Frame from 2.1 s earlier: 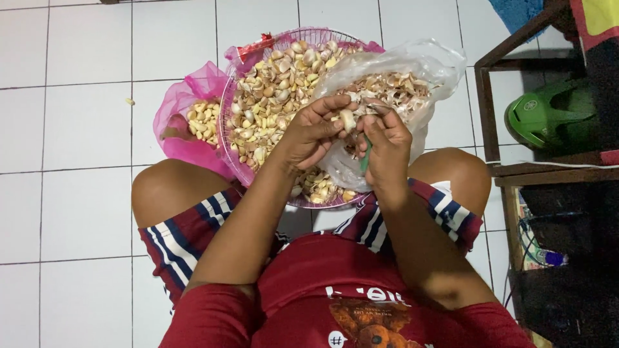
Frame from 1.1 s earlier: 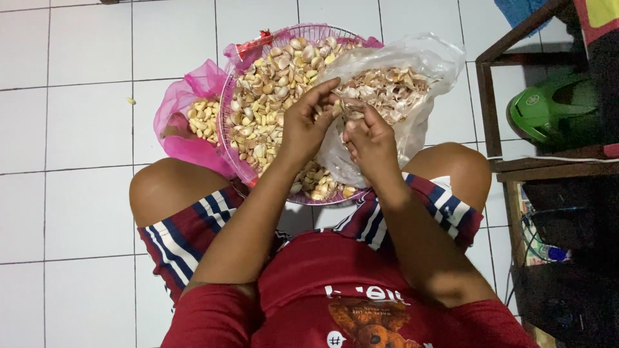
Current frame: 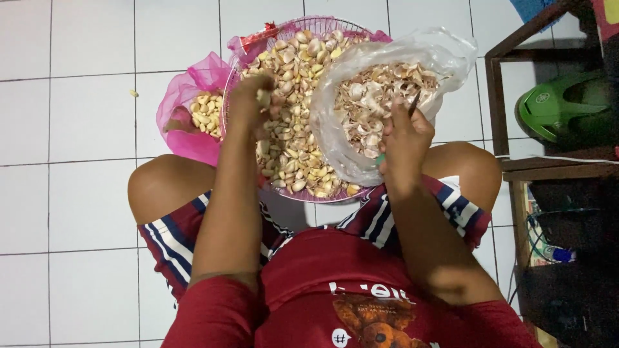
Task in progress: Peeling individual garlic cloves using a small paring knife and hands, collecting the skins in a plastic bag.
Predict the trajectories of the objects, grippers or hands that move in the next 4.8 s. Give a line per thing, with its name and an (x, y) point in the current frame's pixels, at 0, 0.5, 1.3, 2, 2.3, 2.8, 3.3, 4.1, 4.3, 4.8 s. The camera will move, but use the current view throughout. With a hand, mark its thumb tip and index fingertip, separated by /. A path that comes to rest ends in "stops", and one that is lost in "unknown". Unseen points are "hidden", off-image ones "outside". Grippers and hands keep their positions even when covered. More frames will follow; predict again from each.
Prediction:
green-handled paring knife: (405, 120) (374, 123) (368, 118) (369, 112) (380, 141) (371, 131) (384, 131) (399, 122) (397, 120) (385, 120)
pale garlic clove: hidden hidden (329, 103) (326, 103) (329, 102) (289, 94) (257, 89) hidden hidden hidden
small garlic clove: hidden hidden (359, 95) (352, 90) (354, 91) (355, 95) (262, 79) hidden hidden hidden
left hand: (274, 84)/(272, 81) (286, 106)/(283, 92) (363, 99)/(354, 84) (359, 99)/(355, 81) (363, 99)/(358, 74) (355, 98)/(359, 94) (253, 76)/(256, 58) (273, 99)/(257, 95) (296, 107)/(286, 94) (291, 99)/(292, 87)
right hand: (398, 99)/(392, 114) (348, 129)/(389, 81) (369, 117)/(368, 89) (364, 117)/(375, 82) (384, 109)/(385, 86) (371, 112)/(368, 92) (386, 105)/(392, 83) (379, 107)/(378, 107) (374, 106)/(375, 110) (364, 113)/(368, 112)

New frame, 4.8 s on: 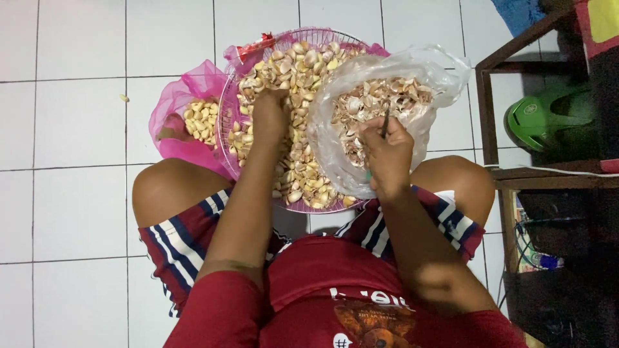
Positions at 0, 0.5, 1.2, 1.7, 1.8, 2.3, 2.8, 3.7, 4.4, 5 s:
green-handled paring knife: (383, 134) (363, 131) (359, 126) (368, 124) (368, 125) (372, 149) (369, 140) hidden (361, 154) (362, 153)
large pinkish garlic clove: hidden (296, 84) (346, 102) (353, 120) (354, 121) (352, 122) (348, 121) (340, 112) stops
left hand: (288, 108)/(289, 97) (283, 79)/(291, 69) (348, 107)/(340, 89) (362, 129)/(349, 113) (362, 130)/(348, 114) (361, 136)/(353, 113) (361, 132)/(354, 107) (350, 121)/(347, 93) (351, 121)/(346, 104) (345, 118)/(340, 119)
right hand: (363, 127)/(367, 126) (359, 132)/(360, 112) (363, 129)/(363, 96) (371, 126)/(368, 102) (371, 129)/(367, 111) (371, 131)/(367, 119) (372, 125)/(370, 114) (358, 133)/(355, 106) (358, 132)/(356, 106) (353, 135)/(350, 116)

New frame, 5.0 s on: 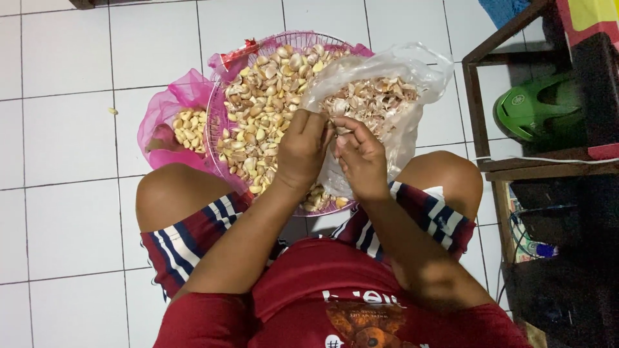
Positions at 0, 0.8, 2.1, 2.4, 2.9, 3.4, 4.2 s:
green-handled paring knife: (349, 155) (349, 153) (360, 155) (356, 170) (366, 154) (366, 157) (346, 124)
large pinkish garlic clove: (328, 118) (332, 116) (323, 123) (318, 123) (305, 130) hidden hidden
left hand: (330, 122)/(325, 124) (328, 122)/(331, 110) (320, 126)/(320, 103) (318, 125)/(310, 102) (299, 114)/(307, 102) (200, 110)/(173, 106) (239, 118)/(228, 105)
right hand: (338, 138)/(335, 120) (349, 133)/(338, 123) (363, 125)/(352, 124) (350, 136)/(353, 119) (367, 130)/(364, 119) (370, 127)/(371, 116) (346, 134)/(336, 103)

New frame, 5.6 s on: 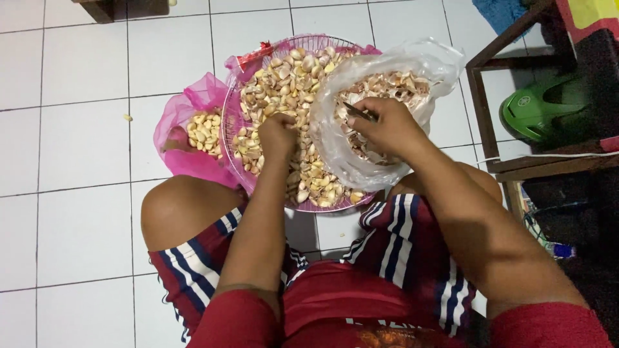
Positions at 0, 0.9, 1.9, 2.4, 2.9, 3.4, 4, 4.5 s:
green-handled paring knife: (366, 115) (342, 104) (370, 112) (351, 87) (369, 115) (377, 116) (366, 98) (375, 119)
slender garlic clove: hidden hidden hidden (326, 79) (351, 76) (359, 83) (345, 95) (352, 84)
left hand: (297, 133)/(297, 124) (312, 97)/(305, 93) (308, 118)/(302, 106) (316, 77)/(321, 64) (350, 85)/(348, 65) (367, 96)/(365, 72) (358, 103)/(360, 85) (352, 88)/(350, 80)
right hand: (351, 131)/(349, 124) (350, 117)/(337, 92) (358, 123)/(362, 129) (359, 95)/(349, 72) (364, 90)/(356, 69) (373, 90)/(367, 84) (356, 100)/(350, 82) (372, 93)/(362, 74)

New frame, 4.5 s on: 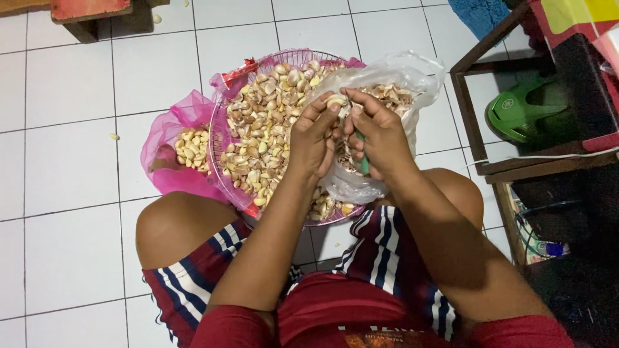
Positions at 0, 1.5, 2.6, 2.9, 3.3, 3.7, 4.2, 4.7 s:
green-handled paring knife: (360, 135) (336, 118) (358, 143) (364, 140) (362, 132) (360, 130) (352, 118) (364, 148)
slender garlic clove: (336, 102) hidden hidden hidden (313, 113) (317, 115) (312, 116) hidden
small yellowish garlic clove: hidden hidden (342, 103) (347, 104) (341, 104) (337, 102) (331, 109) (326, 93)
left hand: (336, 106)/(334, 96) (279, 106)/(288, 92) (340, 106)/(338, 100) (346, 109)/(345, 104) (339, 103)/(333, 96) (343, 108)/(339, 97) (335, 112)/(336, 100) (325, 98)/(326, 88)
right hand: (355, 110)/(345, 91) (342, 129)/(327, 103) (348, 113)/(342, 97) (357, 112)/(350, 101) (356, 110)/(349, 102) (356, 109)/(348, 102) (347, 120)/(340, 97) (350, 117)/(344, 89)

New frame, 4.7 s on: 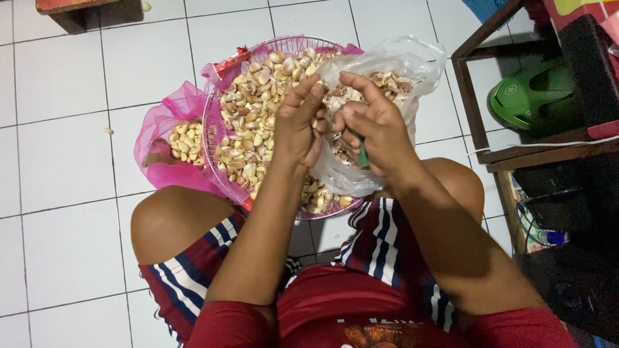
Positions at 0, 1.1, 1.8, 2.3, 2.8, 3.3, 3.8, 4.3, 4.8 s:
green-handled paring knife: (361, 141) (354, 136) (349, 136) (354, 140) (354, 145) (353, 137) (351, 130) (348, 134) (346, 132)
slender garlic clove: hidden (311, 113) (308, 112) (312, 121) (319, 119) (315, 123) (189, 124) hidden hidden
small yellowish garlic clove: (320, 83) (327, 91) (324, 98) (332, 103) (331, 103) (318, 92) (174, 111) hidden hidden
left hand: (319, 89)/(320, 79) (332, 94)/(326, 91) (327, 100)/(321, 100) (336, 106)/(327, 109) (335, 108)/(329, 105) (313, 96)/(324, 95) (164, 104)/(177, 108) (166, 137)/(167, 137) (253, 126)/(239, 137)
right hand: (345, 109)/(339, 78) (343, 103)/(335, 85) (343, 113)/(331, 92) (345, 115)/(335, 96) (348, 113)/(336, 98) (361, 123)/(352, 103) (352, 141)/(342, 129) (350, 141)/(342, 130) (344, 141)/(338, 130)

